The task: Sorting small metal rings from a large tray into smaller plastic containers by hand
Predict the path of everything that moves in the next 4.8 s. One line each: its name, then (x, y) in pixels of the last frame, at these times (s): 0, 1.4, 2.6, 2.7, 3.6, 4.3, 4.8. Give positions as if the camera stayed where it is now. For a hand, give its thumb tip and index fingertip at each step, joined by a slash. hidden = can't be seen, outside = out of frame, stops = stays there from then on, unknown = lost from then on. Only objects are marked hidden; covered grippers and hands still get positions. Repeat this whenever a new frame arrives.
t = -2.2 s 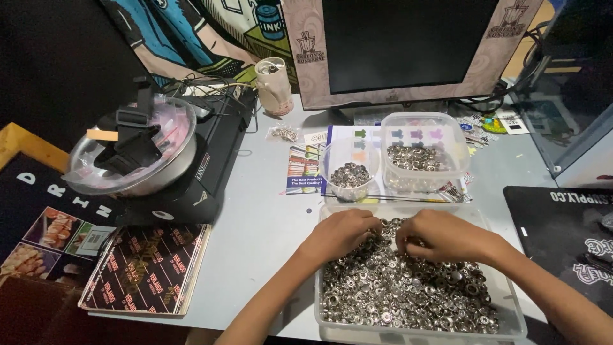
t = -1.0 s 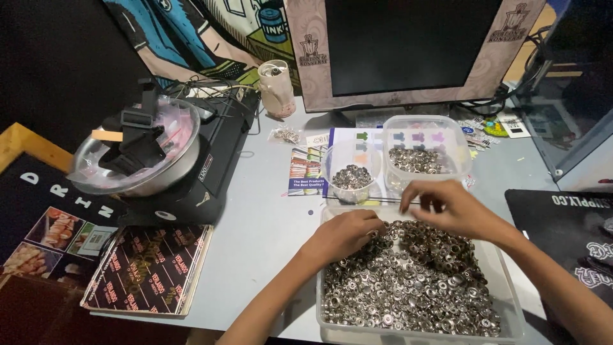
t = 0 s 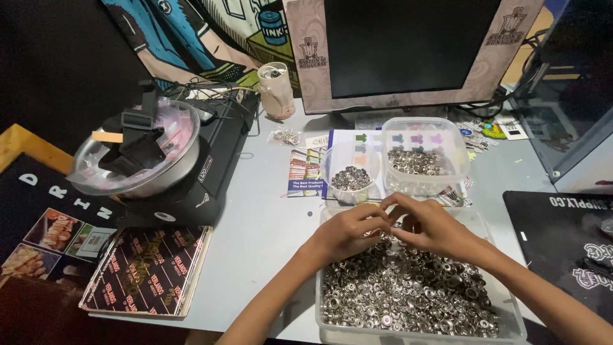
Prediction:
small metal ring: hidden hidden (384, 217) (384, 217) (351, 178) hidden hidden
left hand: (384, 233)/(384, 231) (377, 249)/(379, 239) (383, 222)/(386, 214) (382, 221)/(385, 215) (351, 184)/(353, 175) (380, 236)/(380, 230) (379, 235)/(378, 231)
right hand: (394, 232)/(379, 210) (417, 260)/(418, 256) (390, 225)/(383, 218) (390, 224)/(382, 215) (395, 265)/(387, 262) (402, 249)/(392, 240) (399, 261)/(386, 256)

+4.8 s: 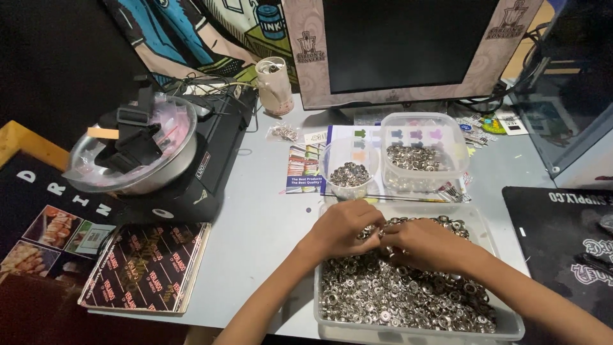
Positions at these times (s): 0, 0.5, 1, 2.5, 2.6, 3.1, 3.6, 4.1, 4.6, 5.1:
small metal ring: hidden hidden hidden hidden hidden (383, 217) (383, 212) (349, 177) hidden hidden
left hand: (378, 233)/(377, 228) (378, 232)/(376, 226) (379, 229)/(379, 225) (376, 232)/(378, 225) (375, 235)/(378, 226) (376, 219)/(381, 214) (379, 217)/(378, 211) (349, 182)/(346, 176) (365, 196)/(363, 192) (368, 201)/(367, 192)
right hand: (398, 259)/(385, 253) (403, 254)/(388, 248) (403, 256)/(386, 251) (405, 252)/(395, 241) (409, 252)/(397, 241) (389, 231)/(388, 227) (388, 216)/(387, 211) (401, 244)/(398, 245) (396, 215)/(390, 199) (416, 192)/(407, 170)

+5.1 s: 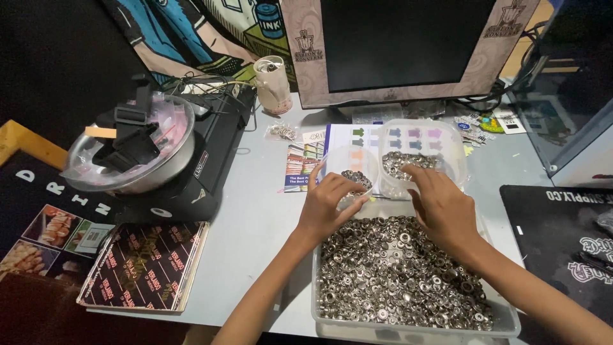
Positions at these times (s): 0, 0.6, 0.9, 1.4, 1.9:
right hand: (414, 190)/(405, 168) (396, 249)/(383, 243) (401, 247)/(393, 242) (401, 247)/(393, 241) (387, 250)/(395, 248)

